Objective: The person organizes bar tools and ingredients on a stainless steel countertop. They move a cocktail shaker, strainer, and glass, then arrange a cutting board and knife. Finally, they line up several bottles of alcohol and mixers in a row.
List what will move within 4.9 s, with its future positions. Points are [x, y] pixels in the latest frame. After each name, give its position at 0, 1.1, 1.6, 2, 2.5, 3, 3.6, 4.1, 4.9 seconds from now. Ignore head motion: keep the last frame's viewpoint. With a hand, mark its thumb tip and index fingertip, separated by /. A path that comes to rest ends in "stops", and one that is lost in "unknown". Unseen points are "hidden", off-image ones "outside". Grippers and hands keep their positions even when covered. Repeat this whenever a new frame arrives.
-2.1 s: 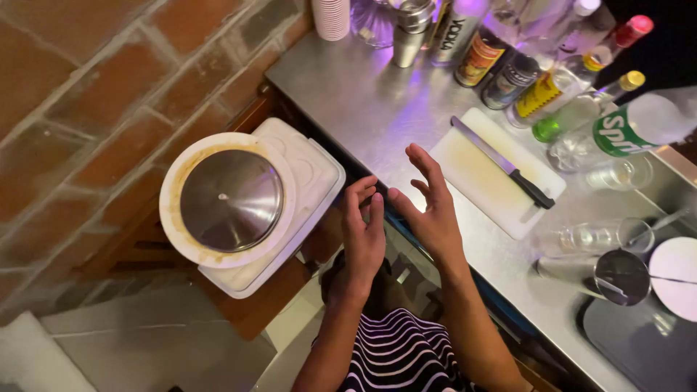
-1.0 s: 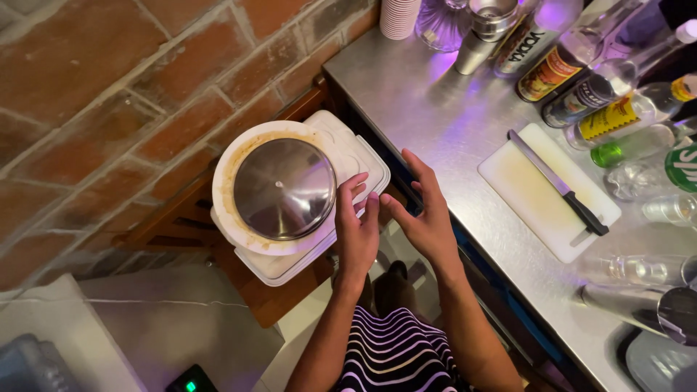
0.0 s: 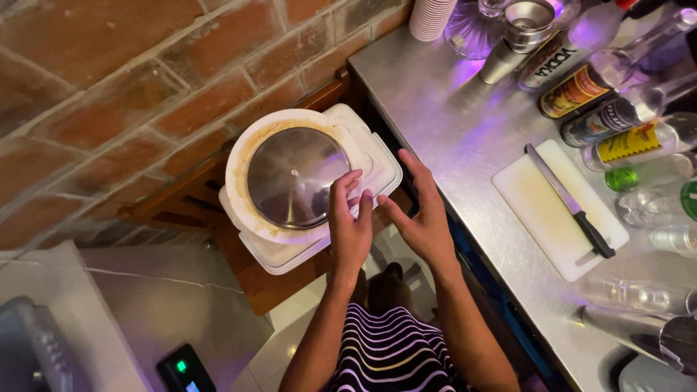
steel cocktail shaker with strainer top: [516, 40] [516, 40] [516, 40] [516, 40] [516, 40] [516, 40] [516, 40] [535, 45] [533, 80]
left hand: [369, 192]/[359, 172] [490, 171]/[489, 147] [523, 149]/[521, 127] [513, 101]/[513, 82] [522, 62]/[522, 47] [516, 44]/[513, 37] [518, 35]/[507, 27] [524, 24]/[511, 17] [530, 57]/[519, 48]
right hand: [381, 199]/[403, 150] [508, 183]/[558, 144] [537, 163]/[592, 128] [535, 116]/[584, 89] [544, 76]/[588, 50] [548, 55]/[589, 40] [541, 52]/[587, 36] [537, 42]/[595, 18] [533, 79]/[589, 53]

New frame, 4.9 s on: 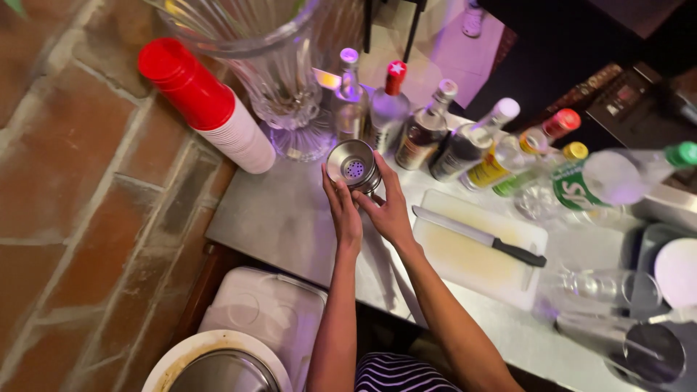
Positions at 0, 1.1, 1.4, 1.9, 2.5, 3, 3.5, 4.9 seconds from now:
steel cocktail shaker with strainer top: [355, 171] [394, 209] stops
steel mixing tin holding bar spoons and jigger: [629, 344] [629, 344] [629, 344] [629, 344] [623, 331] [601, 335] [544, 326] [383, 391]
left hand: [336, 181]/[323, 165] [379, 256]/[361, 242] [443, 286]/[430, 265] [594, 337]/[595, 301] [660, 381]/[662, 312] [641, 382]/[638, 328] [579, 370]/[564, 319] outside
right hand: [353, 196]/[376, 151] [432, 283]/[469, 236] [476, 311]/[519, 266] [650, 376]/[689, 371] [647, 376]/outside [626, 380]/[688, 359] [567, 375]/[617, 341] outside

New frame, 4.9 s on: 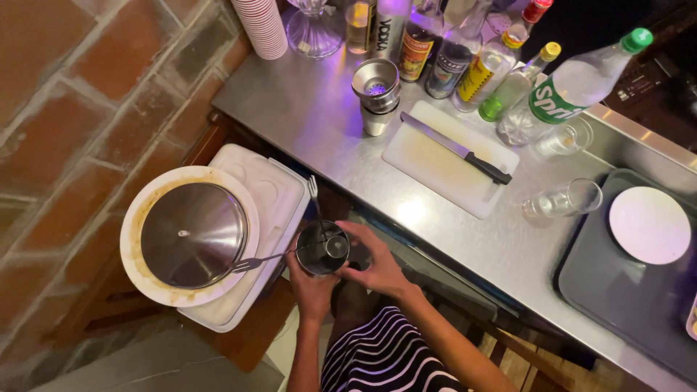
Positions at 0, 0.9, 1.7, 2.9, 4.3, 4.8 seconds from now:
steel mixing tin holding bar spoons and jigger: [325, 248] [301, 259] [362, 209] [527, 237] [535, 232] [535, 232]
left hand: [348, 264]/[306, 235] [322, 273]/[271, 248] [371, 230]/[340, 186] [522, 258]/[536, 206] [381, 221]/[376, 200] [351, 219]/[347, 200]
right hand: [338, 272]/[339, 224] [311, 284]/[297, 228] [361, 237]/[375, 182] [519, 256]/[569, 232] [420, 243]/[434, 223] [383, 225]/[394, 203]

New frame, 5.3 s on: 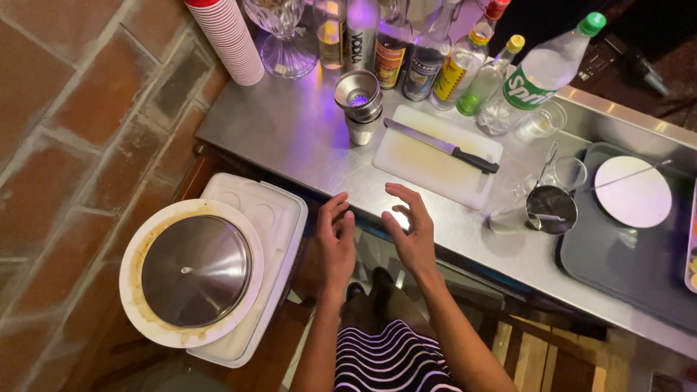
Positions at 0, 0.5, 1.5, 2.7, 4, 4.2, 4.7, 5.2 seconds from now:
left hand: [350, 214]/[344, 196] [354, 201]/[345, 185] [284, 246]/[268, 233] [338, 172]/[335, 155] [471, 190]/[474, 173] [464, 189]/[467, 171] [416, 185]/[416, 165] [369, 178]/[366, 157]
right hand: [384, 215]/[387, 190] [390, 192]/[392, 167] [314, 222]/[304, 200] [369, 167]/[373, 145] [493, 200]/[506, 181] [487, 199]/[498, 179] [443, 188]/[447, 165] [399, 178]/[404, 155]

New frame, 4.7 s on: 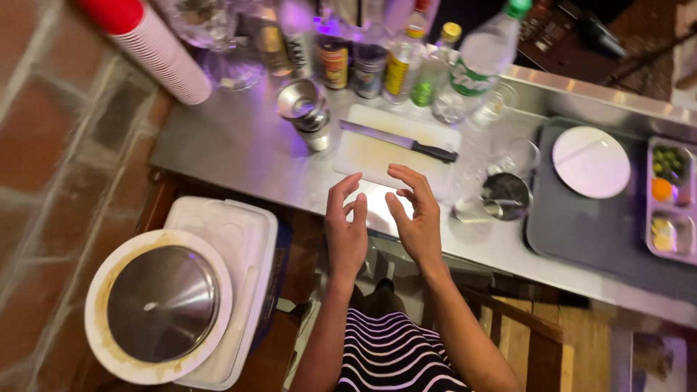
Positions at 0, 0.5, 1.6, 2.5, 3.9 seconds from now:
left hand: [362, 196]/[359, 175] [311, 195]/[306, 174] [307, 160]/[304, 140] [293, 132]/[288, 116] [286, 114]/[281, 98]
right hand: [389, 196]/[390, 172] [342, 192]/[344, 168] [342, 153]/[347, 129] [337, 122]/[340, 96] [326, 107]/[332, 81]

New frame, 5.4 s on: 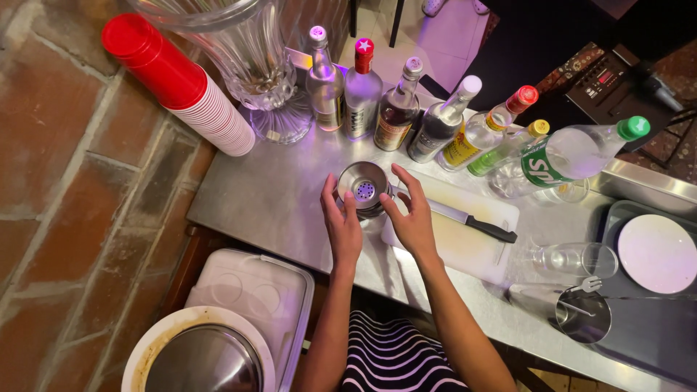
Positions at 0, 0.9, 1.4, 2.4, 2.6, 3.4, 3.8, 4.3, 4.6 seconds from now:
steel cocktail shaker with strainer top: [365, 191] [368, 193] [373, 201] [479, 274] [491, 289] [507, 293] stops
left hand: [348, 192]/[331, 174] [355, 198]/[347, 183] [360, 208]/[355, 191] [475, 282]/[463, 258] [489, 295]/[479, 273] [496, 298]/[483, 274] [495, 298]/[483, 273] [434, 287]/[434, 263] [389, 282]/[393, 259]
right hand: [381, 197]/[394, 165] [363, 212]/[389, 167] [369, 223]/[399, 177] [473, 301]/[525, 269] [488, 315]/[540, 287] [505, 324]/[559, 310] [503, 343]/[556, 333] [458, 329]/[496, 300] [431, 313]/[462, 279]

